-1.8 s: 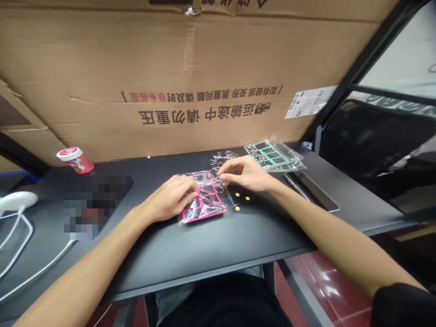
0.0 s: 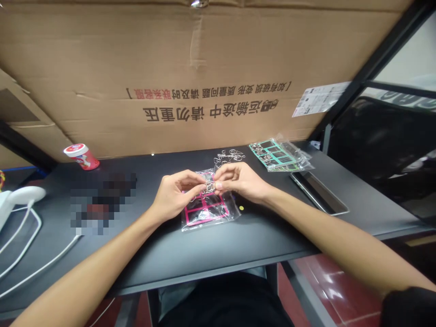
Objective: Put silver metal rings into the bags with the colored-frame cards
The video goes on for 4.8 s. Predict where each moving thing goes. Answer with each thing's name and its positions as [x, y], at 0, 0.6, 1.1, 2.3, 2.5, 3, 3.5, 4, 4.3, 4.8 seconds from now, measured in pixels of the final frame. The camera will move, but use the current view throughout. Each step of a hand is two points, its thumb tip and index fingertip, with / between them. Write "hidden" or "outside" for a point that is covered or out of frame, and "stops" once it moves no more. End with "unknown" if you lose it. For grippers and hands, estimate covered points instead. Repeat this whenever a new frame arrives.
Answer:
left hand: [209, 189]/[205, 185] [212, 194]/[207, 180] [210, 188]/[206, 180] [211, 187]/[205, 183] [212, 189]/[205, 185] [213, 189]/[208, 188] [211, 188]/[206, 186] [209, 186]/[206, 197] [206, 184]/[204, 194] [214, 193]/[213, 187]

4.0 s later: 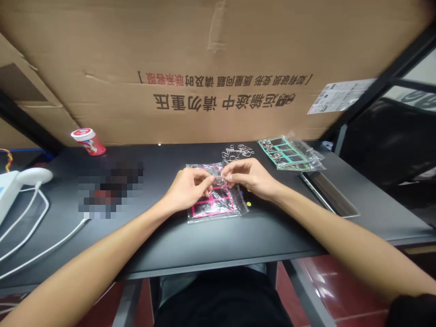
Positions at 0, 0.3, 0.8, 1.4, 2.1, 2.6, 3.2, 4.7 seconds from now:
left hand: [217, 179]/[213, 190] [214, 177]/[211, 187] [223, 186]/[221, 180] [221, 181]/[218, 180] [219, 182]/[219, 181] [215, 179]/[220, 179] [218, 181]/[218, 179] [219, 185]/[217, 185]
right hand: [225, 180]/[222, 176] [226, 175]/[225, 172] [223, 181]/[219, 177] [223, 181]/[218, 178] [220, 184]/[218, 182] [222, 184]/[220, 180] [221, 187]/[220, 182] [221, 191]/[218, 183]

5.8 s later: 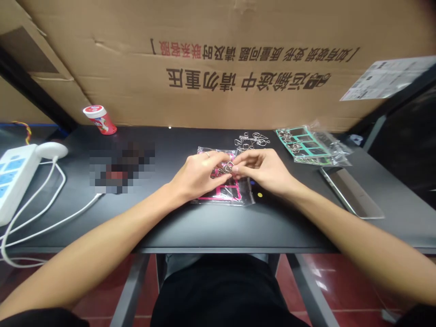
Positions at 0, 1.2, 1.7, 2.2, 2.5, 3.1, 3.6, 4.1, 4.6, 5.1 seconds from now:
pink-framed black card: [219, 178] [219, 178] [219, 178] [215, 176] [214, 175] [214, 179] [214, 177] [207, 177] [208, 178] [208, 186]
clear plastic bag: [223, 180] [223, 180] [223, 180] [217, 178] [216, 177] [216, 180] [217, 178] [209, 179] [211, 180] [209, 188]
small bunch of silver rings: [228, 168] [244, 150] hidden hidden hidden hidden hidden hidden hidden hidden
left hand: [229, 174]/[231, 164] [225, 165]/[227, 167] [234, 168]/[228, 163] [210, 160]/[208, 152] [210, 162]/[209, 155] [213, 166]/[210, 154] [218, 174]/[218, 170] [205, 155]/[199, 145] [207, 149]/[206, 147] [210, 154]/[210, 151]
right hand: [230, 174]/[232, 167] [250, 155]/[245, 154] [238, 169]/[231, 159] [246, 163]/[240, 159] [246, 171]/[242, 172] [228, 179]/[221, 181] [249, 164]/[240, 164] [236, 179]/[216, 173] [226, 192]/[206, 185] [212, 213]/[189, 208]

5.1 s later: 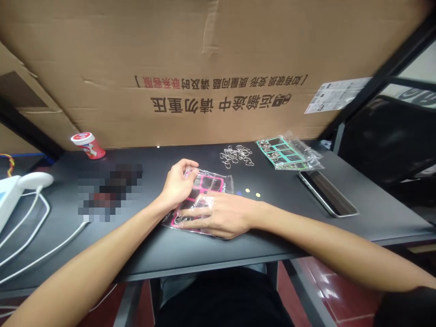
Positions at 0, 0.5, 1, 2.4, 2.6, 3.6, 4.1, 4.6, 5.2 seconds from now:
pink-framed black card: [198, 202] [193, 198] [194, 197] [196, 193] [196, 192] [196, 189] [199, 187] [199, 186] [208, 181]
clear plastic bag: [200, 203] [195, 200] [196, 199] [198, 192] [198, 192] [199, 190] [201, 188] [202, 187] [208, 182]
silver metal ring: hidden [220, 199] [222, 183] [231, 158] hidden hidden hidden hidden hidden
left hand: [198, 170]/[198, 167] [189, 168]/[193, 167] [202, 182]/[198, 177] [207, 202]/[210, 183] [207, 203]/[210, 182] [208, 199]/[209, 179] [204, 190]/[207, 175] [204, 192]/[206, 172] [212, 187]/[197, 165]
right hand: [203, 230]/[180, 227] [223, 206]/[217, 202] [224, 186]/[222, 184] [231, 165]/[232, 161] [221, 180]/[219, 175] [219, 202]/[212, 199] [217, 196]/[212, 194] [230, 169]/[225, 168] [220, 177]/[218, 171]

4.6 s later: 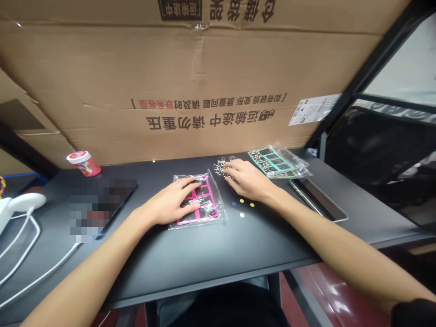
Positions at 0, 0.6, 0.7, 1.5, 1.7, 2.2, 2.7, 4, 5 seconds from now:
pink-framed black card: [196, 199] [203, 194] [205, 193] [198, 193] [211, 184] [209, 172] [197, 176] [195, 169] [195, 169]
clear plastic bag: [198, 200] [203, 195] [203, 194] [197, 194] [199, 194] [167, 181] [158, 177] stops
left hand: [200, 205]/[203, 185] [209, 200]/[194, 178] [215, 205]/[200, 180] [217, 208]/[201, 174] [213, 208]/[198, 175] [180, 183]/[177, 177] [178, 179]/[173, 171] [185, 177]/[183, 165] [187, 179]/[187, 165]
right hand: [226, 181]/[221, 180] [216, 189]/[214, 182] [215, 188]/[213, 182] [213, 188]/[210, 187] [222, 174]/[222, 176] [219, 188]/[215, 171] [212, 205]/[206, 194] [264, 152]/[269, 148] [278, 148]/[278, 149]

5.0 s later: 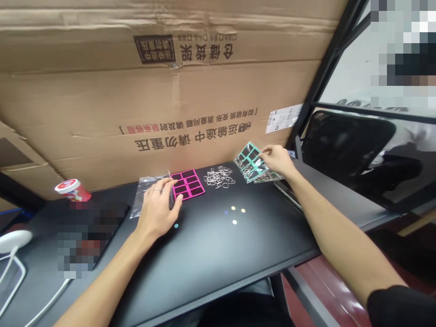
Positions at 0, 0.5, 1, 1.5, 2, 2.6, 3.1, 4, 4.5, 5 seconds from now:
bagged teal-framed card: [253, 163] [214, 182] [204, 220] [203, 224] [203, 223] [203, 223] [201, 215] [202, 226] stops
silver metal ring: hidden hidden hidden hidden hidden hidden hidden hidden [217, 214] [221, 192]
left hand: [180, 195]/[178, 182] [193, 198]/[196, 191] [196, 208]/[185, 193] [208, 230]/[201, 214] [201, 224]/[201, 214] [198, 217]/[197, 218] [191, 200]/[189, 205] [192, 215]/[193, 215] stops
right hand: [260, 155]/[260, 156] [227, 170]/[227, 168] [215, 207]/[224, 209] [221, 223]/[208, 222] [221, 221]/[218, 224] [223, 211]/[219, 215] [220, 217]/[211, 218] [222, 195]/[217, 194] [223, 216]/[221, 218] [224, 191]/[220, 191]

